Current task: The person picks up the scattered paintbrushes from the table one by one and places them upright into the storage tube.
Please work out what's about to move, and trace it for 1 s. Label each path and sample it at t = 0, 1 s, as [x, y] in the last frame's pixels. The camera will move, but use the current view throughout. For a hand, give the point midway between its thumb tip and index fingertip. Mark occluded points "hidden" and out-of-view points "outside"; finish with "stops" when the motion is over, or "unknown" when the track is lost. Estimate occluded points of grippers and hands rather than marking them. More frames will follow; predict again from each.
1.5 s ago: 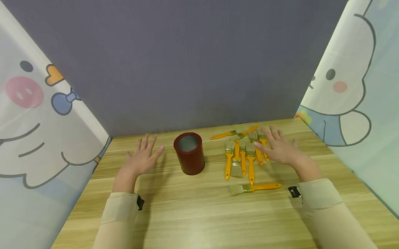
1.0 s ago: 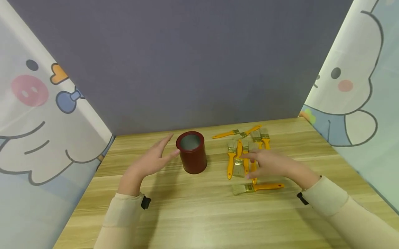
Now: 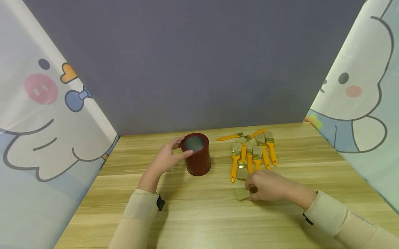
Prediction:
yellow-handled paintbrush: [254, 192] [194, 116]
right hand: [253, 200] [192, 110]

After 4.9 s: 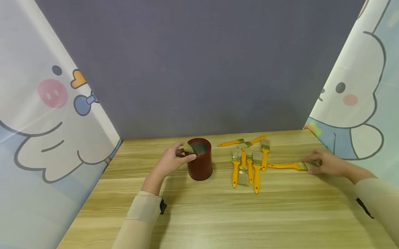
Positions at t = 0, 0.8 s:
yellow-handled paintbrush: [293, 166] [281, 135]
right hand: [309, 170] [293, 128]

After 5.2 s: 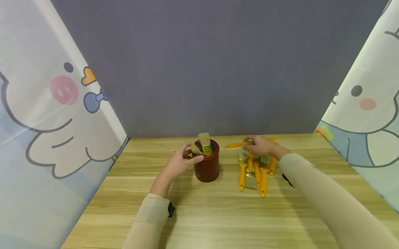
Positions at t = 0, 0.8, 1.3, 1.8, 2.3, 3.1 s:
yellow-handled paintbrush: [264, 175] [264, 180] [269, 193] stops
yellow-handled paintbrush: [257, 169] [257, 172] [259, 183] stops
right hand: [244, 146] [245, 150] [246, 158] [256, 157] [282, 158] unknown

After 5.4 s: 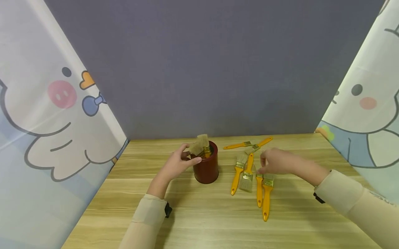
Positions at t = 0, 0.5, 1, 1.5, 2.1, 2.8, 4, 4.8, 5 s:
yellow-handled paintbrush: [267, 195] [268, 195] [294, 190] [298, 179] [230, 123] [203, 148] stops
right hand: [263, 176] [276, 189] [286, 187] [286, 168] [237, 124] [200, 145] [201, 157] [211, 149] unknown

